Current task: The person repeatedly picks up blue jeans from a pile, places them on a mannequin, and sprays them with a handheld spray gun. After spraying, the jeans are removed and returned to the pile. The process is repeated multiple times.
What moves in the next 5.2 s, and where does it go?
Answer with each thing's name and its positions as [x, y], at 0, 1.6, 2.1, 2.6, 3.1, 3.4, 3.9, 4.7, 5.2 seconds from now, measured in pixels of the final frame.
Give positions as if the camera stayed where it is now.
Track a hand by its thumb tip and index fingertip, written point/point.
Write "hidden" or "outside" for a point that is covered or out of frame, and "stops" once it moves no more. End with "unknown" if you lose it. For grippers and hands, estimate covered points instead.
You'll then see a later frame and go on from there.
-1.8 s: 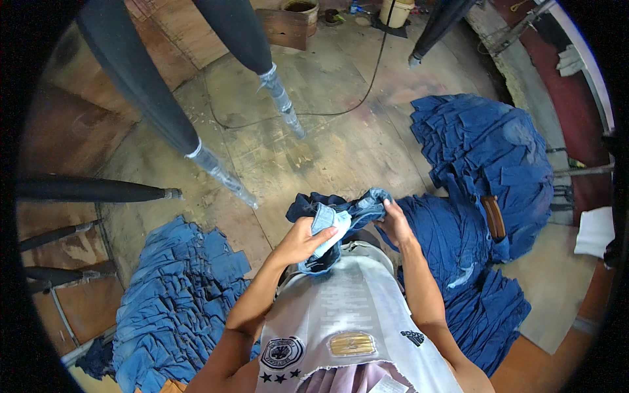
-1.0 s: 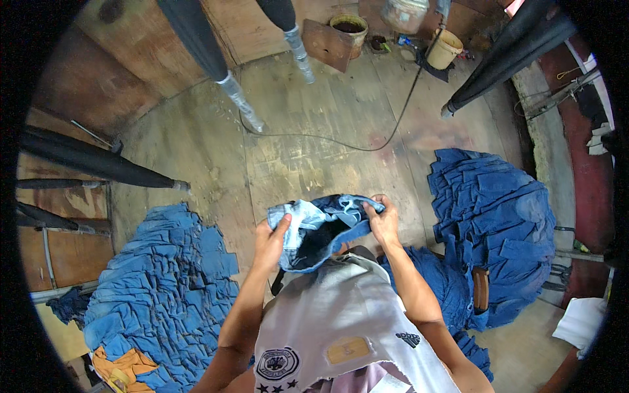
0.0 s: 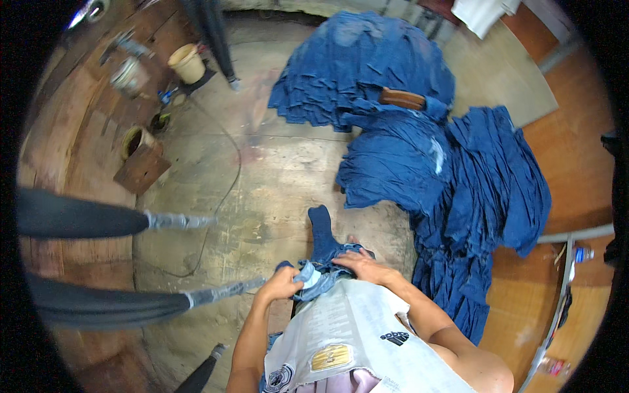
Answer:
blue jeans: hidden hidden hidden [398, 153] [403, 149] [400, 177] [333, 204] [267, 215] [174, 197]
left hand: [300, 284]/[298, 284] [350, 253]/[346, 255] [278, 283]/[277, 287] [320, 266]/[322, 271] [348, 241]/[347, 246] [344, 230]/[344, 235] [293, 199]/[292, 199] [235, 210]/[241, 220] [138, 214]/[145, 226]
right hand: [349, 279]/[337, 260] [422, 360]/[426, 362] [424, 273]/[422, 275] [419, 161]/[421, 163] [419, 169]/[420, 172] [429, 200]/[430, 201] [394, 228]/[396, 219] [274, 177]/[271, 162] [182, 157]/[180, 157]

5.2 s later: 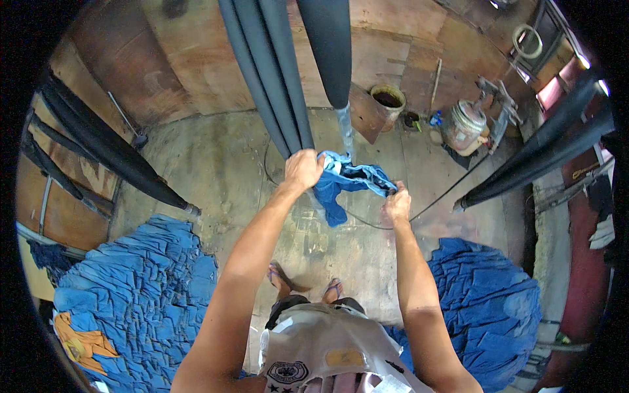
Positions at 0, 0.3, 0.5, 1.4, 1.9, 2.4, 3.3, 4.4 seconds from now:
blue jeans: [346, 184] [301, 200] [284, 238] [313, 223] [314, 185] [275, 58] [279, 11] [250, 15]
black inflatable leg mannequin: [295, 69] [295, 69] [295, 69] [295, 69] [295, 69] [295, 69] [295, 69] outside
left hand: [324, 156]/[313, 163] [270, 184]/[269, 186] [256, 234]/[258, 238] [288, 219]/[293, 230] [262, 167]/[266, 181] outside/[198, 14] unknown
right hand: [388, 191]/[388, 187] [321, 211]/[323, 208] [300, 244]/[303, 244] [340, 203]/[339, 202] [350, 161]/[353, 161] outside outside outside

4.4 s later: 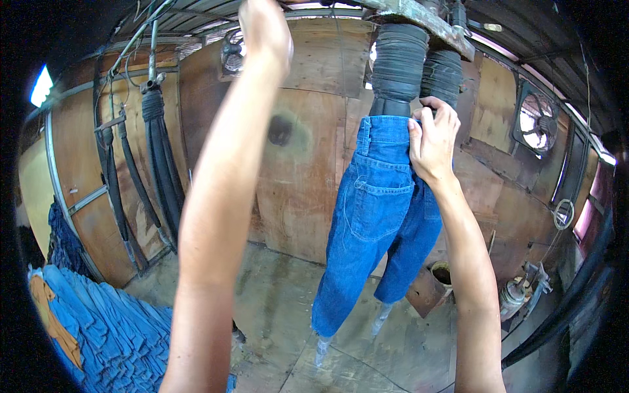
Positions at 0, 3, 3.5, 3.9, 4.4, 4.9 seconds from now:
blue jeans: [381, 211] [411, 198] [419, 229] [404, 228] [430, 241] [426, 231]
spray gun with metal canister: [521, 290] [521, 290] [521, 290] [517, 297] [514, 299] [530, 312]
black inflatable leg mannequin: [388, 182] [417, 197] [420, 220] [400, 214] [406, 220] [411, 215]
left hand: outside [438, 123]/[426, 113] [394, 107]/[385, 96] [393, 64]/[389, 61] [474, 189]/[464, 152] [459, 183]/[444, 159]

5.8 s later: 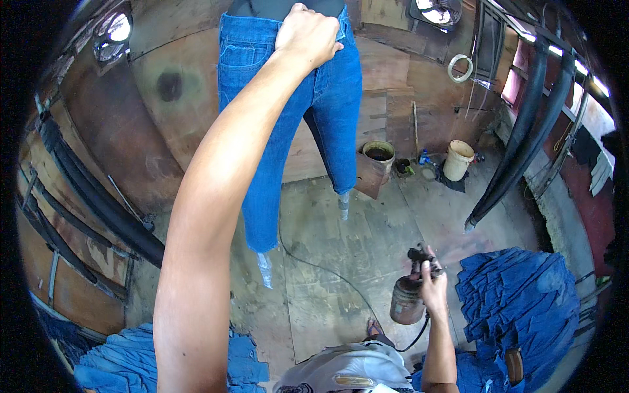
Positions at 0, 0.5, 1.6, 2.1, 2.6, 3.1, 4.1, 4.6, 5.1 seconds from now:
blue jeans: [300, 108] [306, 106] [308, 109] [321, 107] [308, 127] [309, 129] [310, 105] [308, 106] [302, 106]
spray gun with metal canister: [412, 290] [404, 200] [406, 216] [373, 228] [364, 279] [394, 229] [422, 201] [423, 162] [395, 150]
black inflatable leg mannequin: [298, 98] [303, 90] [306, 99] [321, 96] [310, 119] [312, 121] [307, 93] [305, 90] [302, 95]
left hand: [334, 52]/[318, 39] [340, 44]/[320, 37] [326, 54]/[312, 34] [315, 10]/outside [278, 18]/[238, 10] [314, 14]/outside [313, 21]/outside [331, 17]/outside unknown
right hand: [425, 260]/[428, 246] [419, 193]/[426, 162] [420, 197]/[420, 175] [390, 219]/[392, 184] [355, 250]/[359, 223] [426, 236]/[426, 192] [446, 176]/[450, 144] [452, 149]/[459, 118] [420, 138]/[422, 111]

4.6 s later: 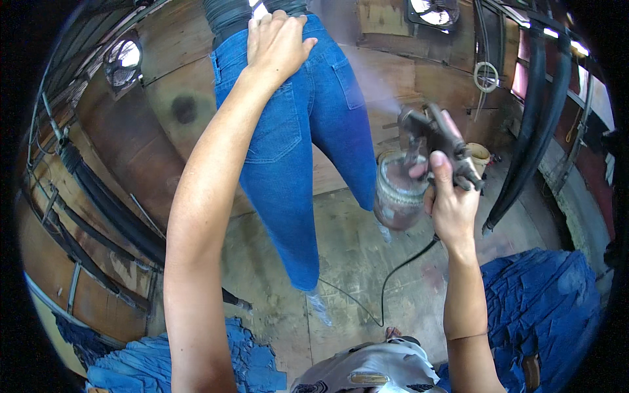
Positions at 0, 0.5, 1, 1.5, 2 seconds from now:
spray gun with metal canister: [413, 172] [390, 160] [385, 221] [387, 250] [364, 243]
left hand: [311, 40]/[302, 18] outside outside outside outside
right hand: [432, 156]/[440, 124] [404, 148]/[407, 120] [382, 193]/[381, 172] [373, 221]/[374, 195] [351, 231]/[360, 192]

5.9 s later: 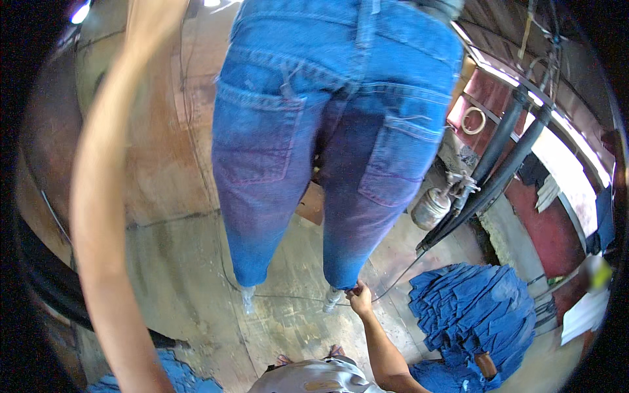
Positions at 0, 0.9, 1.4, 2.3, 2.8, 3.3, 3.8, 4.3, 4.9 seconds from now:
blue jeans: [324, 133] [318, 130] [298, 176] [297, 262] [327, 307] [327, 334] outside outside outside
right hand: [347, 290]/[349, 282] [358, 276]/[356, 274] [356, 279]/[351, 279] [357, 282]/[354, 285] [375, 333]/[377, 335] [351, 338]/[356, 335] outside outside outside

